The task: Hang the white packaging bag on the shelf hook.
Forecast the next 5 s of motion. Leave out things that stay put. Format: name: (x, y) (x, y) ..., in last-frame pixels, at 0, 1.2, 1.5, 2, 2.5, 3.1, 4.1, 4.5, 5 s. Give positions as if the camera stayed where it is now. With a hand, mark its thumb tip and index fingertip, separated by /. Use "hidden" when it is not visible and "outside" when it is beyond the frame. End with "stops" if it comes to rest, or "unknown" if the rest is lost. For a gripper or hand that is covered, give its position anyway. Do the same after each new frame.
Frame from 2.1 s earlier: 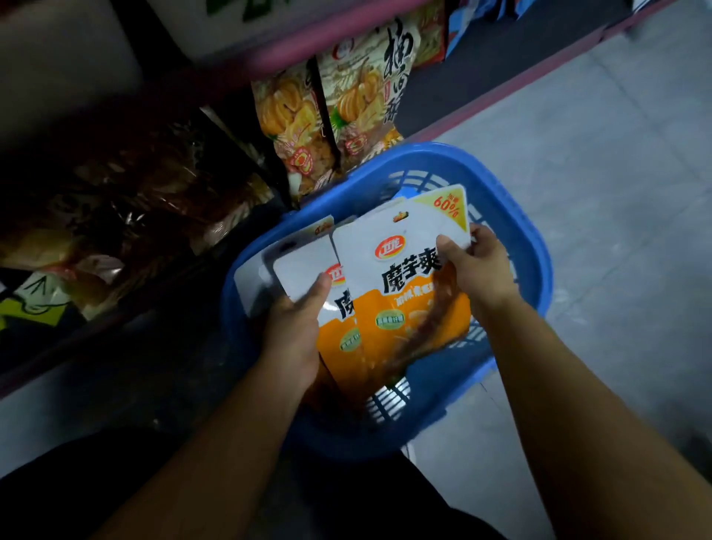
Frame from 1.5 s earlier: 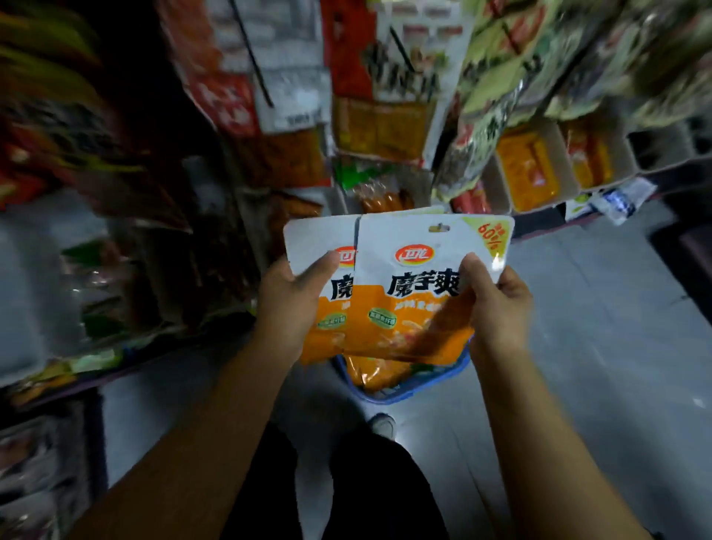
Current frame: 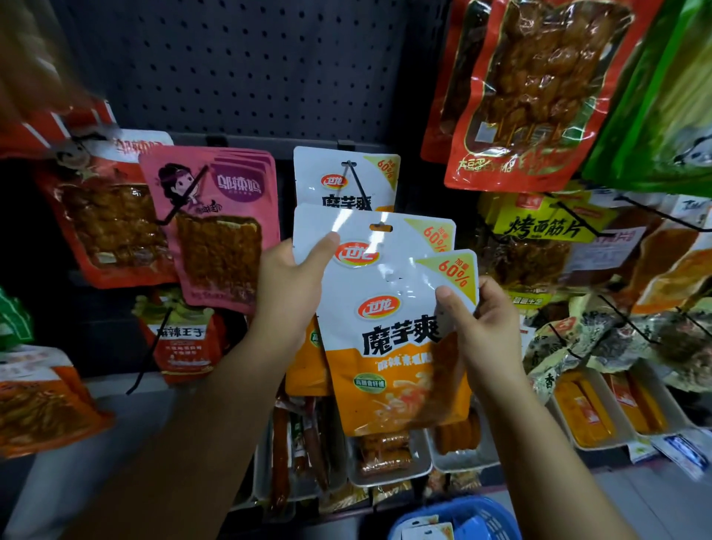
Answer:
white and orange konjac snack bag: (350, 263) (343, 207) (344, 208) (344, 198) (344, 198) (344, 198) hidden hidden hidden
white and orange konjac snack bag: (395, 345) (373, 288) (374, 288) (375, 303) (368, 292) (361, 280) (344, 220) (344, 223) (345, 242)
left hand: (331, 231)/(338, 228) (321, 177)/(314, 182) (317, 182)/(315, 184) (329, 246)/(341, 245) (329, 227)/(328, 218) (330, 224)/(330, 209) (310, 211)/(295, 204) (317, 264)/(296, 247) (401, 405)/(408, 392)
right hand: (441, 288)/(446, 292) (408, 253)/(406, 251) (413, 258)/(411, 255) (416, 269)/(416, 267) (424, 239)/(415, 237) (407, 256)/(407, 256) (375, 209)/(396, 210) (367, 241)/(388, 238) (485, 407)/(486, 401)

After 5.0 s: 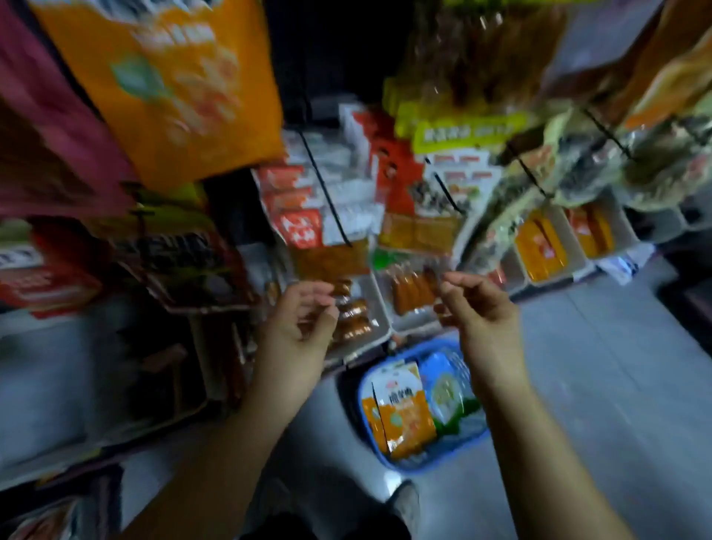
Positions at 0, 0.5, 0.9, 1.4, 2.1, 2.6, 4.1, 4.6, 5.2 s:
white and orange konjac snack bag: (373, 414) (373, 414) (373, 414) (397, 412) (401, 406) (405, 402) hidden outside outside
white and orange konjac snack bag: (403, 410) (403, 410) (406, 416) (435, 413) (444, 410) (431, 413) (317, 288) (267, 202) (265, 175)
left hand: (331, 309)/(334, 294) (403, 437)/(400, 431) (398, 407)/(391, 408) (406, 384)/(411, 371) (416, 400)/(415, 379) (403, 397)/(404, 393) outside outside outside
right hand: (440, 290)/(440, 285) (454, 445)/(457, 443) (414, 404)/(423, 392) (457, 417)/(457, 422) (463, 417)/(463, 422) (452, 411)/(450, 407) (359, 94)/(350, 85) (303, 13)/(294, 34) (280, 14)/(272, 23)

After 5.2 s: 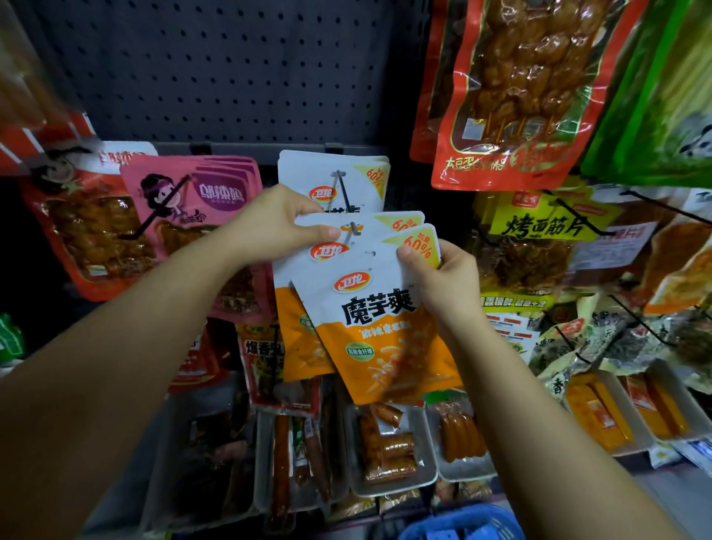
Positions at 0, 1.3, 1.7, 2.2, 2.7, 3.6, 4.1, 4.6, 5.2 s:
white and orange konjac snack bag: (306, 287) (327, 203) (322, 204) (322, 204) (322, 204) hidden hidden hidden hidden
white and orange konjac snack bag: (380, 317) (367, 288) (359, 323) (363, 318) (348, 303) (343, 246) (342, 244) (339, 239) (344, 288)
left hand: (341, 230)/(340, 233) (316, 204)/(312, 173) (318, 252)/(327, 242) (320, 230)/(325, 228) (307, 229)/(314, 222) (300, 192)/(293, 179) (304, 211)/(282, 179) (300, 290)/(279, 254) (412, 520)/(423, 507)
right hand: (403, 246)/(400, 250) (396, 227)/(395, 244) (407, 246)/(391, 251) (415, 224)/(401, 233) (395, 224)/(385, 234) (385, 187)/(388, 200) (368, 211)/(395, 204) (372, 279)/(391, 264) outside

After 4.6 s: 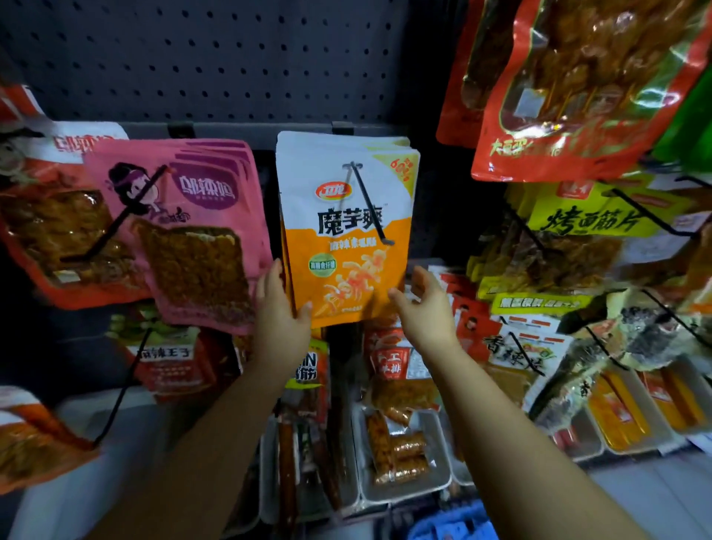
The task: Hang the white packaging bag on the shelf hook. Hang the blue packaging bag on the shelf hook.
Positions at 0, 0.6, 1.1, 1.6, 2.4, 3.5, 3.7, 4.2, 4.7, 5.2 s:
white and orange konjac snack bag: (348, 236) (190, 150) stops
blue pickled pork skin bag: hidden outside outside outside outside (275, 456) (91, 336) outside hidden hidden
blue pickled pork skin bag: hidden outside outside outside outside (452, 407) (366, 313) (182, 184) (179, 53) outside
left hand: (307, 301)/(281, 259) outside/(446, 535) outside outside outside (251, 376)/(265, 381) (13, 239)/(17, 210) outside unknown
right hand: (390, 286)/(409, 266) outside outside outside outside (494, 354)/(492, 347) (396, 249)/(402, 248) outside unknown

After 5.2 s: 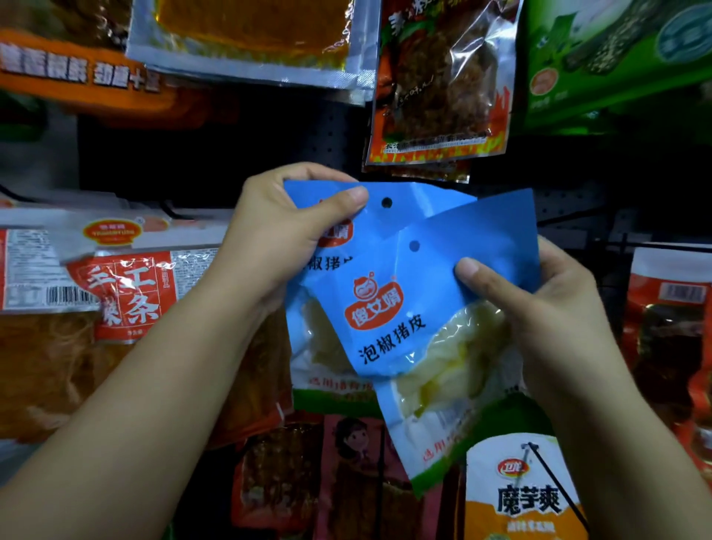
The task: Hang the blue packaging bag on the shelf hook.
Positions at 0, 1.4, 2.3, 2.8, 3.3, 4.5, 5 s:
blue pickled pork skin bag: (328, 298) (349, 289) (389, 234) hidden hidden hidden hidden
blue pickled pork skin bag: (434, 334) (417, 319) (410, 353) (389, 341) (382, 341) (386, 283) (383, 289)
left hand: (365, 192)/(355, 190) (360, 238)/(353, 233) (371, 261)/(357, 260) (347, 206)/(321, 193) (347, 228)/(327, 214) (364, 287)/(337, 260) (352, 287)/(328, 264)
right hand: (460, 264)/(466, 247) (422, 264)/(435, 263) (461, 275)/(439, 274) (446, 213)/(427, 225) (426, 235)/(413, 249) (398, 293)/(431, 269) (395, 296)/(408, 287)

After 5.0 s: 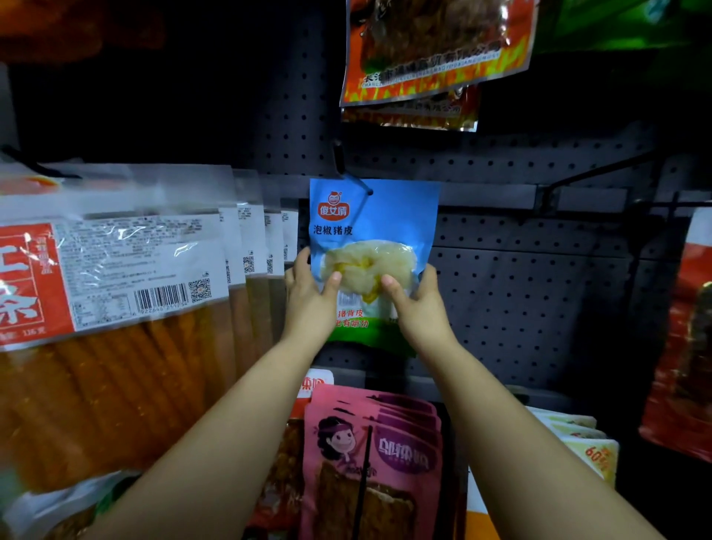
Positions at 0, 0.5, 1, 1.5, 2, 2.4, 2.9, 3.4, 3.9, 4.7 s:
blue pickled pork skin bag: (370, 267) (369, 268) (367, 304) stops
left hand: (334, 266)/(307, 239) (343, 340)/(308, 301) outside/(442, 537) outside outside outside outside outside outside unknown
right hand: (385, 275)/(403, 263) (398, 323)/(428, 309) outside unknown

